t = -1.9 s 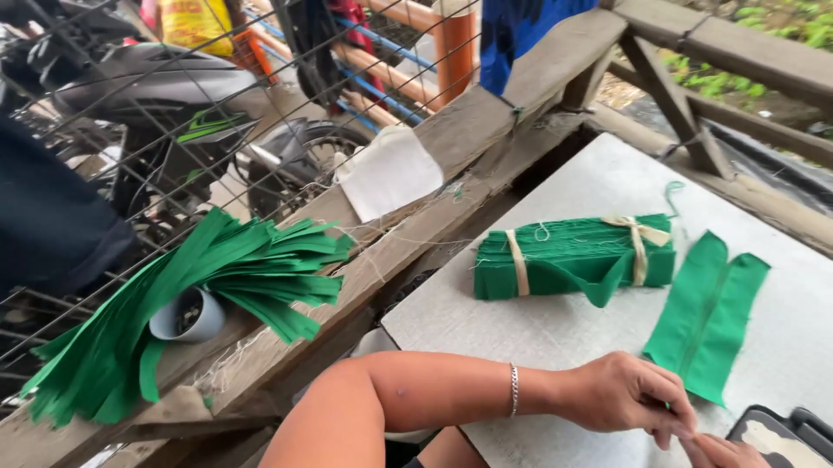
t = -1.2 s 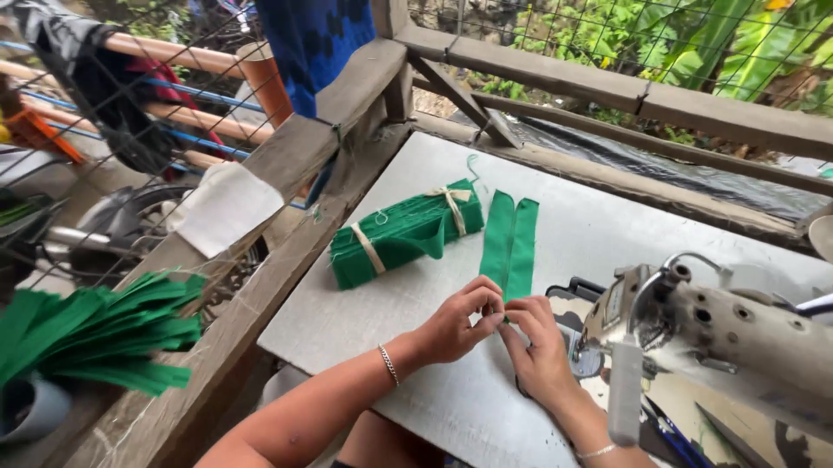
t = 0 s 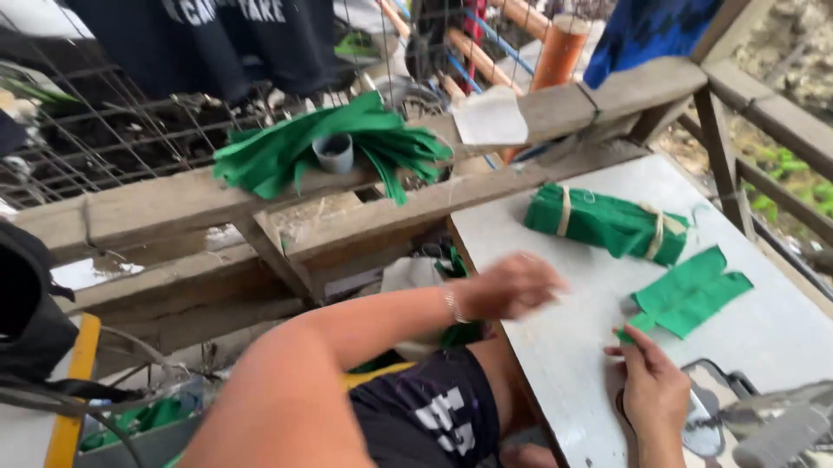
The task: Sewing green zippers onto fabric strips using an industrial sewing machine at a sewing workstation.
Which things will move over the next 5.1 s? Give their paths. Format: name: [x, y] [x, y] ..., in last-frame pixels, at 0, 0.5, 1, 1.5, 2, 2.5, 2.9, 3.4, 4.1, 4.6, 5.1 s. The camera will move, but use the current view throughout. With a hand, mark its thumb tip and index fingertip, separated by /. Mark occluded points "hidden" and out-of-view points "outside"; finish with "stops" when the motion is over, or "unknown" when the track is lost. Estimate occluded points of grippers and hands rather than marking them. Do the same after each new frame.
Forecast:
left hand: [556, 300]/[568, 296] [331, 145]/[329, 154] [334, 146]/[336, 152] [315, 129]/[324, 134] [560, 314]/[573, 322] [622, 330]/[631, 330] [623, 331]/[623, 328] [621, 330]/[623, 335] [617, 345]/[620, 340] [625, 349]/[612, 342] [622, 353]/[612, 347]
right hand: [631, 343]/[626, 326] [622, 335]/[621, 325] [624, 345]/[621, 329] [635, 335]/[611, 328] [614, 340]/[607, 328] [614, 338]/[608, 337] [617, 336]/[612, 342] [620, 331]/[612, 336] [611, 337]/[608, 343] [616, 347]/[606, 350] [613, 346]/[610, 357]

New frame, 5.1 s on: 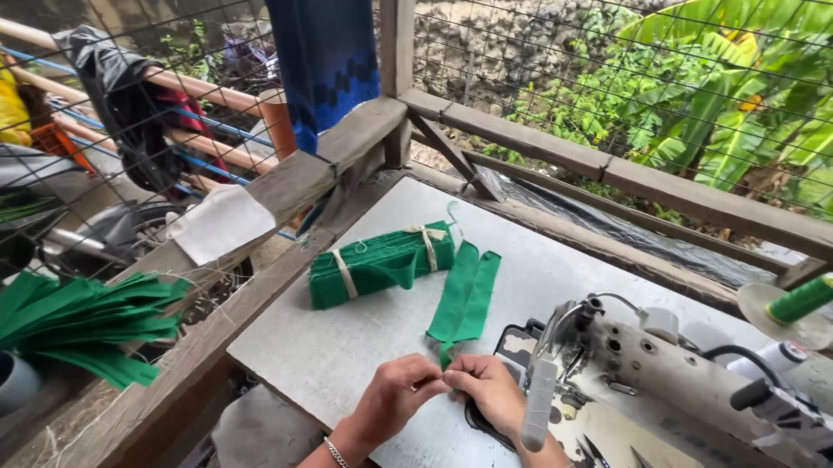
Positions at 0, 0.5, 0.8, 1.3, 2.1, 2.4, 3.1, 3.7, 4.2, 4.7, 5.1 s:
green zipper sewn to fabric strips: [462, 303] [463, 295] [466, 290] [465, 295] [474, 292] [475, 291] [470, 296] [463, 299] stops
left hand: [448, 384]/[439, 384] [437, 372]/[446, 371] [435, 370]/[439, 366] [435, 372]/[438, 370] [438, 372]/[440, 366] [433, 369]/[434, 367] [432, 369]/[429, 363] [431, 375]/[430, 369] stops
right hand: [445, 374]/[448, 387] [442, 362]/[446, 377] [465, 362]/[452, 349] [451, 364]/[450, 348] [447, 365]/[444, 355] [450, 359]/[448, 339] [440, 358]/[447, 367] [440, 360]/[439, 366] stops

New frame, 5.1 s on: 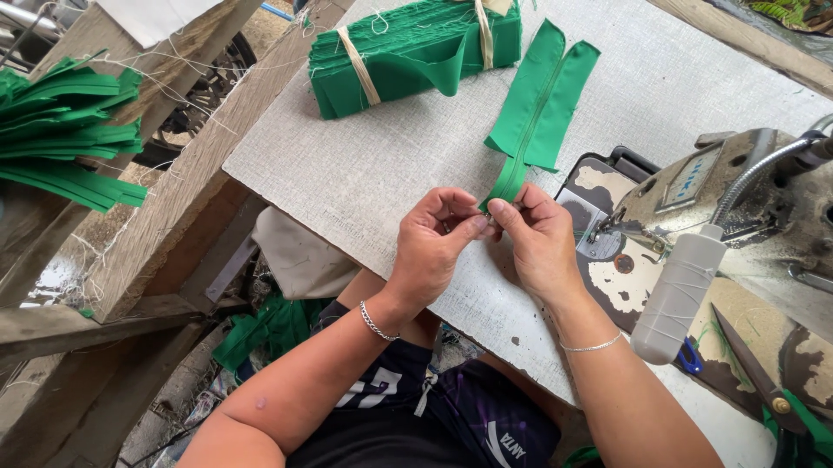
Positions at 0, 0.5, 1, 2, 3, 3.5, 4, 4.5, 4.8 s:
left hand: [484, 218]/[473, 201] [487, 220]/[483, 204] [493, 220]/[493, 215] [488, 214]/[487, 212] [493, 216]/[490, 206] [490, 214]/[481, 203] [485, 212]/[482, 199] [488, 211]/[495, 205] [495, 215]/[496, 206]
right hand: [495, 201]/[493, 208] [493, 202]/[489, 209] [498, 204]/[503, 217] [500, 205]/[511, 216] [503, 203]/[505, 215] [500, 202]/[497, 214] [499, 201]/[498, 214] [503, 203]/[501, 212] [499, 202]/[503, 220]

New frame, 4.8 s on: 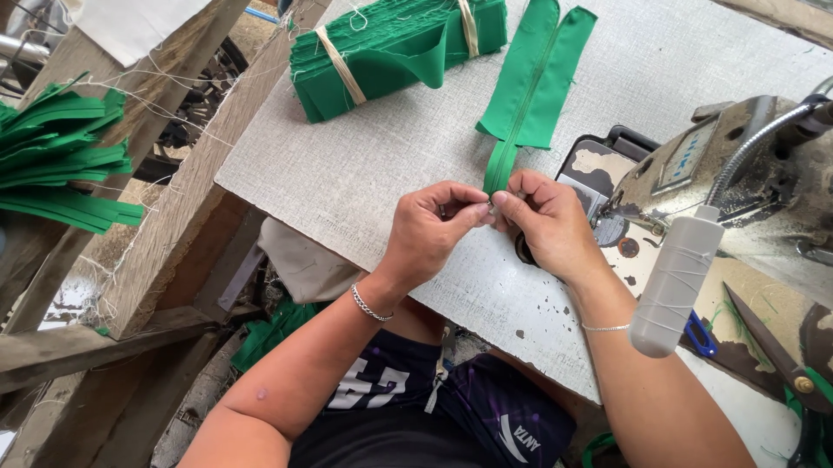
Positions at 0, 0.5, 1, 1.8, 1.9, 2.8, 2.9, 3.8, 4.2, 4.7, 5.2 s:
green zipper sewn to fabric strips: [530, 90] [527, 84] [522, 85] [528, 87] [528, 87] [522, 93] [522, 94] [527, 94] [522, 99] [514, 112] [511, 114]
small metal zipper slider: [489, 204] hidden hidden hidden hidden [490, 198] [489, 199] [488, 206] [489, 209] [487, 226] [482, 235]
left hand: [488, 209]/[489, 200] [482, 198]/[481, 190] [491, 201]/[478, 202] [488, 206]/[478, 201] [487, 207]/[478, 201] [483, 197]/[480, 195] [484, 197]/[478, 196] [483, 206]/[482, 202] [483, 211]/[483, 208] [482, 224]/[480, 224] [473, 235]/[468, 232]
right hand: [493, 195]/[498, 213] [500, 191]/[500, 204] [502, 191]/[515, 209] [502, 197]/[509, 212] [503, 196]/[505, 215] [501, 196]/[495, 198] [510, 199]/[500, 191] [497, 200]/[507, 211] [498, 200]/[502, 209] [505, 217]/[507, 211] [496, 232]/[492, 224]

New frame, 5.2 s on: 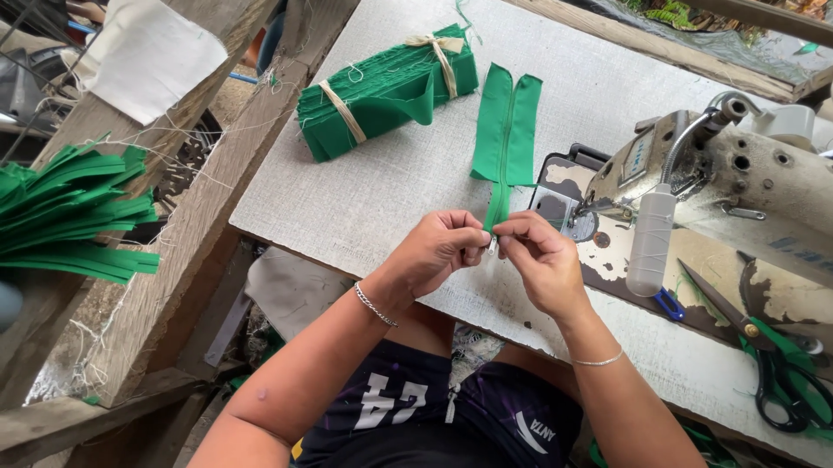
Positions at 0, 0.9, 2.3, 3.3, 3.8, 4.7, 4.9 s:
green zipper sewn to fabric strips: [505, 139] [555, 156] [556, 174] [561, 173] [557, 172] [547, 171] [545, 170]
small metal zipper slider: [493, 241] [613, 228] [617, 234] [622, 240] [621, 240] [613, 238] [610, 246]
left hand: [488, 241]/[483, 238] [600, 244]/[596, 244] [601, 243]/[603, 243] [617, 239]/[607, 243] [614, 241]/[610, 247] [610, 239]/[606, 243] [601, 245]/[595, 248]
right hand: [503, 238]/[498, 231] [615, 239]/[612, 245] [624, 248]/[652, 248] [630, 246]/[649, 237] [629, 242]/[637, 235] [609, 250]/[615, 235] [599, 251]/[605, 243]

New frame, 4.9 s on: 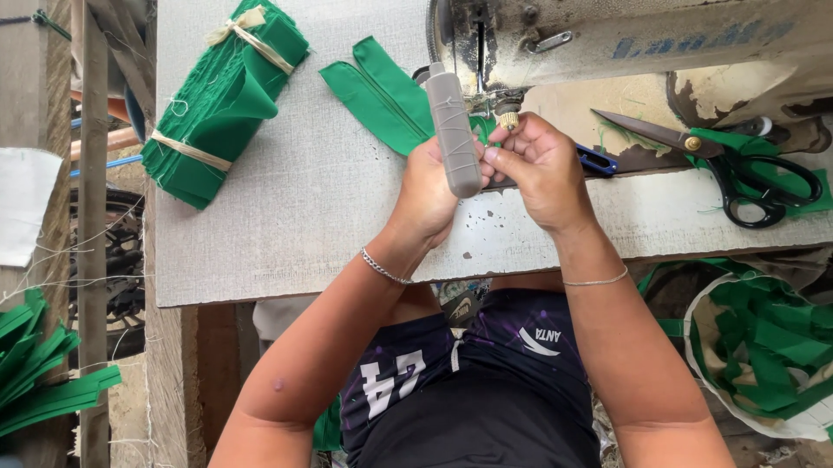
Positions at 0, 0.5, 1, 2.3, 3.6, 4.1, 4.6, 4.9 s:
green zipper sewn to fabric strips: [389, 103] [395, 114] [401, 120] [414, 117] [369, 127] [375, 127] [379, 120] [378, 114]
small metal zipper slider: [491, 143] [489, 168] [488, 195] hidden hidden hidden [447, 200] [448, 208]
left hand: [483, 146]/[484, 152] [480, 174]/[488, 176] [480, 171]/[482, 183] [463, 181]/[464, 180] [426, 200]/[397, 220] [429, 200]/[411, 208] [436, 207]/[433, 198] [440, 212]/[437, 201]
right hand: [487, 152]/[489, 141] [500, 176]/[498, 180] [489, 186]/[489, 189] [500, 173]/[500, 171] [459, 203]/[457, 206] [468, 189]/[469, 193] [460, 199]/[456, 203] [457, 206]/[453, 208]

